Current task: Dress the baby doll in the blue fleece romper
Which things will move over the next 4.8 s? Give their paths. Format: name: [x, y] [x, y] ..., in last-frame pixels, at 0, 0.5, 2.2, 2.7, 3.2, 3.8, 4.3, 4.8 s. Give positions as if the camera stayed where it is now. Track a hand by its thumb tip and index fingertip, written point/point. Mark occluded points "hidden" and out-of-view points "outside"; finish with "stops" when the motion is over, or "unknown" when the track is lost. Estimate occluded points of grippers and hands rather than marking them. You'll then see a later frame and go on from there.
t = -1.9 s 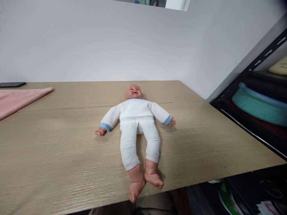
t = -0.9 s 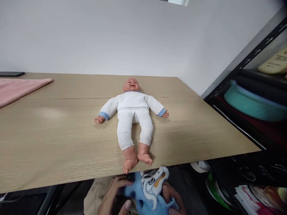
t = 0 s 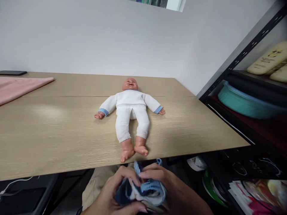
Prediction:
blue fleece romper: [143, 191] [139, 195] hidden [133, 163] [135, 157] [130, 147] [133, 151] [136, 153]
left hand: [142, 206]/[136, 187] [130, 190]/[134, 180] unknown
right hand: outside/[143, 180] [157, 197]/[147, 189] unknown

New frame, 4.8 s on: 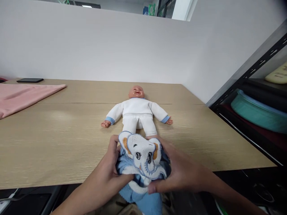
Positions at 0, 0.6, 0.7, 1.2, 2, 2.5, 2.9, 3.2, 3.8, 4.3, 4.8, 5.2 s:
blue fleece romper: [143, 172] [140, 177] [138, 176] [136, 166] [139, 149] [142, 142] [140, 146] [145, 146] [148, 142] [149, 143] [148, 137] [152, 134]
left hand: [132, 169]/[129, 145] [133, 178]/[133, 162] [129, 178]/[129, 160] [127, 164]/[129, 148] [128, 142]/[128, 132] [126, 139]/[127, 131] [123, 140]/[120, 132] [121, 143]/[120, 136] [154, 136]/[151, 136] [146, 150]/[145, 142] [145, 149]/[146, 144] [146, 139]/[150, 133]
right hand: [147, 196]/[142, 146] [148, 178]/[138, 171] [147, 180]/[137, 168] [146, 165]/[134, 144] [142, 143]/[137, 138] [141, 142]/[137, 134] [153, 147]/[152, 140] [159, 140]/[152, 135] [151, 138]/[154, 136] [153, 130]/[148, 130] [154, 139]/[145, 136] [159, 136]/[157, 130]

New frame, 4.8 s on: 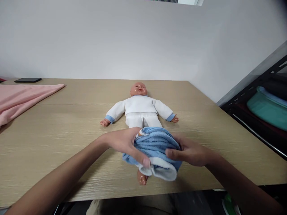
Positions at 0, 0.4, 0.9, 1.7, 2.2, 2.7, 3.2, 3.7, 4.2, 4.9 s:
blue fleece romper: [155, 151] [159, 144] [165, 159] [164, 161] [164, 158] [164, 151] [160, 148] [158, 143] [153, 146] [151, 147]
left hand: [152, 170]/[152, 158] [151, 151]/[157, 143] [157, 158]/[156, 150] [154, 155]/[162, 143] [162, 158]/[161, 137] [156, 151]/[164, 136] [161, 149]/[161, 144] [161, 150]/[157, 137] [137, 153]/[133, 143] [132, 141]/[129, 142]
right hand: [163, 155]/[150, 147] [168, 147]/[165, 138] [173, 158]/[169, 150] [171, 174]/[164, 153] [165, 166]/[167, 157] [169, 157]/[177, 144] [172, 156]/[168, 147] [172, 131]/[170, 134] [158, 127]/[157, 124] [162, 134]/[166, 133]

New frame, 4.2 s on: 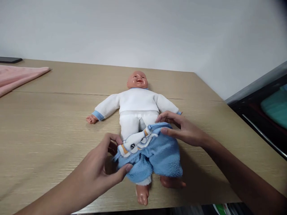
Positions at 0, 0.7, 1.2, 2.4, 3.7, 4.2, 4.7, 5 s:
baby doll in white clothes: [139, 112] [139, 112] [139, 112] [142, 106] [144, 100] [144, 103] [144, 104] [144, 106]
blue fleece romper: [150, 154] [148, 154] [144, 138] [146, 126] [147, 117] [147, 122] [146, 121] [146, 124]
left hand: [129, 162]/[125, 148] [124, 145]/[121, 145] [125, 112]/[120, 114] [124, 112]/[126, 110] [121, 111]/[123, 108] [126, 107]/[128, 107] [117, 98]/[123, 99] [120, 96]/[121, 100]
right hand: [158, 130]/[157, 125] [163, 140]/[167, 137] [152, 124]/[156, 121] [160, 113]/[157, 112] [164, 106]/[159, 112] [160, 105]/[162, 112] unknown

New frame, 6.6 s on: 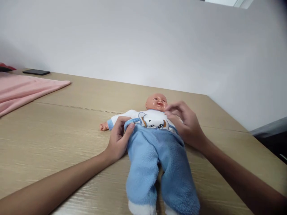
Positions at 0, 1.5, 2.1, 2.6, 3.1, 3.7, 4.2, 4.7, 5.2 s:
baby doll in white clothes: [156, 133] [159, 138] [156, 134] [153, 133] [154, 133] [155, 133] [154, 133] [153, 133] [149, 134]
left hand: [134, 123]/[133, 124] [132, 114]/[132, 115] [135, 111]/[130, 113] [140, 110]/[139, 115] [138, 111]/[140, 112] [132, 131]/[130, 121] [131, 130]/[128, 122] [141, 117]/[141, 113] [178, 134]/[175, 131]
right hand: [166, 113]/[166, 112] [138, 127]/[130, 120] [143, 115]/[144, 114] [137, 111]/[142, 113] [145, 113]/[148, 109] [147, 110]/[144, 110] [150, 113]/[152, 115] [188, 143]/[188, 131] [195, 148]/[196, 137]

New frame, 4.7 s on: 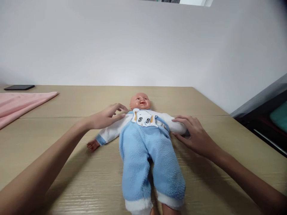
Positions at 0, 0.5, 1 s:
left hand: [127, 116]/[129, 112] [165, 127]/[163, 124] [173, 128]/[173, 127]
right hand: [174, 132]/[173, 122] [182, 136]/[182, 127] [173, 122]/[177, 113]

